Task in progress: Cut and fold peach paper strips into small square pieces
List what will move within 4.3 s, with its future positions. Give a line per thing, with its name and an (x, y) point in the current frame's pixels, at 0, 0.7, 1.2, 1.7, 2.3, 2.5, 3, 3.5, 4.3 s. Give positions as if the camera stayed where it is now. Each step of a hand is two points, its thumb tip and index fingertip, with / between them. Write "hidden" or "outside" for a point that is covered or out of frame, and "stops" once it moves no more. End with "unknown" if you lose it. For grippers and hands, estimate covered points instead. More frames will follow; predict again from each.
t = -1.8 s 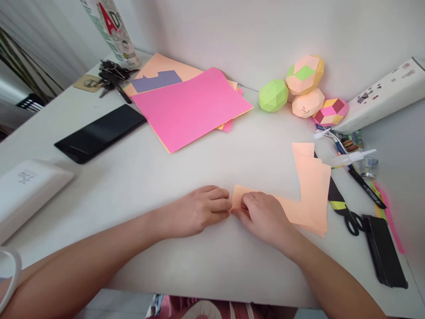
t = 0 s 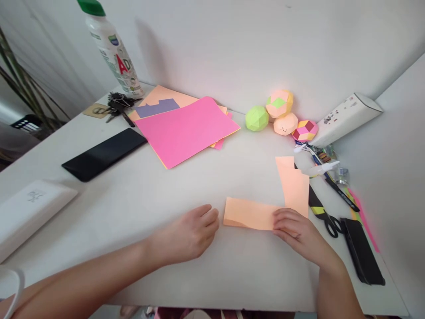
peach paper strip with folded edge: (254, 215) (231, 213) stops
left hand: (213, 229)/(204, 240) (233, 232)/(243, 234) (230, 224)/(244, 227) (232, 222)/(238, 228) (246, 236)/(262, 233) (248, 253)/(265, 235) (248, 257)/(265, 236) stops
right hand: (274, 229)/(271, 233) (253, 227)/(249, 233) (273, 228)/(270, 236) (272, 231)/(274, 239) (268, 231)/(271, 238) (268, 230)/(275, 239) (271, 233)/(273, 236) (273, 230)/(272, 234) (270, 233)/(271, 242)

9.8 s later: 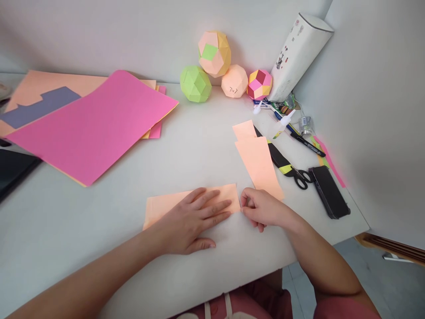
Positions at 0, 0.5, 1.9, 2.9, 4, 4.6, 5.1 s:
peach paper strip with folded edge: (193, 206) (193, 205) (195, 196) (194, 192) (197, 194) (200, 194) (196, 193)
left hand: (217, 247)/(233, 214) (219, 249)/(236, 213) (182, 231)/(177, 202) (176, 199)/(169, 202) (158, 198)/(157, 184) (205, 222)/(186, 193) (203, 217)/(172, 193)
right hand: (246, 212)/(245, 208) (238, 208)/(242, 208) (204, 204)/(209, 212) (211, 204)/(190, 204) (216, 204)/(189, 205) (207, 203)/(190, 203) (203, 205)/(188, 202)

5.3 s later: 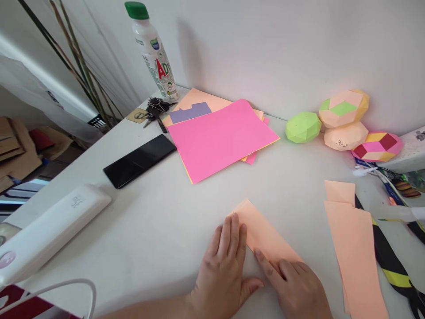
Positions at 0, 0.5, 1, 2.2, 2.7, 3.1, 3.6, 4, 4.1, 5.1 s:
peach paper strip with folded edge: (269, 244) (268, 244) (269, 245) (289, 279) (288, 279) (289, 280) (285, 276) (284, 283) (285, 284) (285, 280)
left hand: (267, 276)/(245, 228) (266, 283)/(253, 232) (265, 283)/(255, 234) (264, 305)/(251, 239) (265, 314)/(247, 244) (266, 313)/(253, 246) (262, 313)/(248, 246) (260, 312)/(247, 245) (261, 312)/(247, 245) (263, 308)/(249, 247)
right hand: (277, 268)/(258, 251) (280, 268)/(257, 247) (282, 266)/(260, 245) (272, 262)/(258, 248) (260, 242)/(249, 234) (258, 243)/(247, 233) (257, 244)/(247, 235) (257, 241)/(248, 238) (256, 240)/(248, 238) (254, 236)/(244, 232)

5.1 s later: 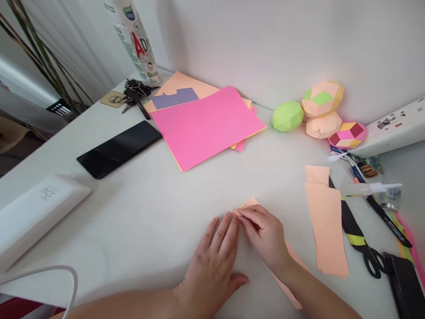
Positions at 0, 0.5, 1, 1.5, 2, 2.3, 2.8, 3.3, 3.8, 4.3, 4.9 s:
left hand: (252, 274)/(240, 226) (255, 277)/(240, 226) (256, 275)/(244, 227) (252, 275)/(242, 226) (251, 276)/(240, 227) (251, 275)/(241, 226) (252, 272)/(240, 224) (247, 252)/(239, 220) (245, 254)/(244, 227) (254, 240)/(240, 228) (264, 252)/(241, 222)
right hand: (244, 215)/(234, 213) (247, 215)/(245, 219) (246, 214)/(241, 221) (245, 215)/(242, 223) (245, 214)/(239, 218) (244, 216)/(235, 215) (244, 218)/(234, 214) (243, 217)/(233, 216) (258, 227)/(249, 217) (292, 290)/(286, 274) (294, 297)/(287, 300)

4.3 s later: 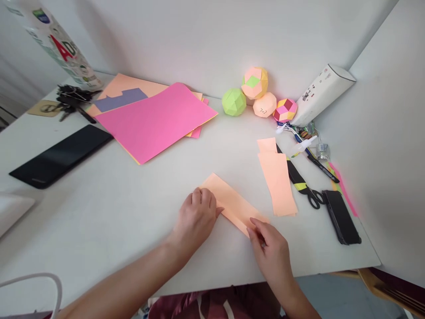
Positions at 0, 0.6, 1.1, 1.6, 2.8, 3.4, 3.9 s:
left hand: (219, 204)/(208, 199) (231, 212)/(208, 194) (233, 214)/(204, 195) (233, 214)/(213, 197) (241, 225)/(213, 197) (243, 225)/(213, 199) (231, 213)/(212, 190)
right hand: (252, 230)/(249, 222) (256, 235)/(252, 240) (258, 238)/(252, 242) (261, 240)/(257, 233) (262, 240)/(257, 235) (264, 246)/(248, 235) (245, 250)/(238, 237)

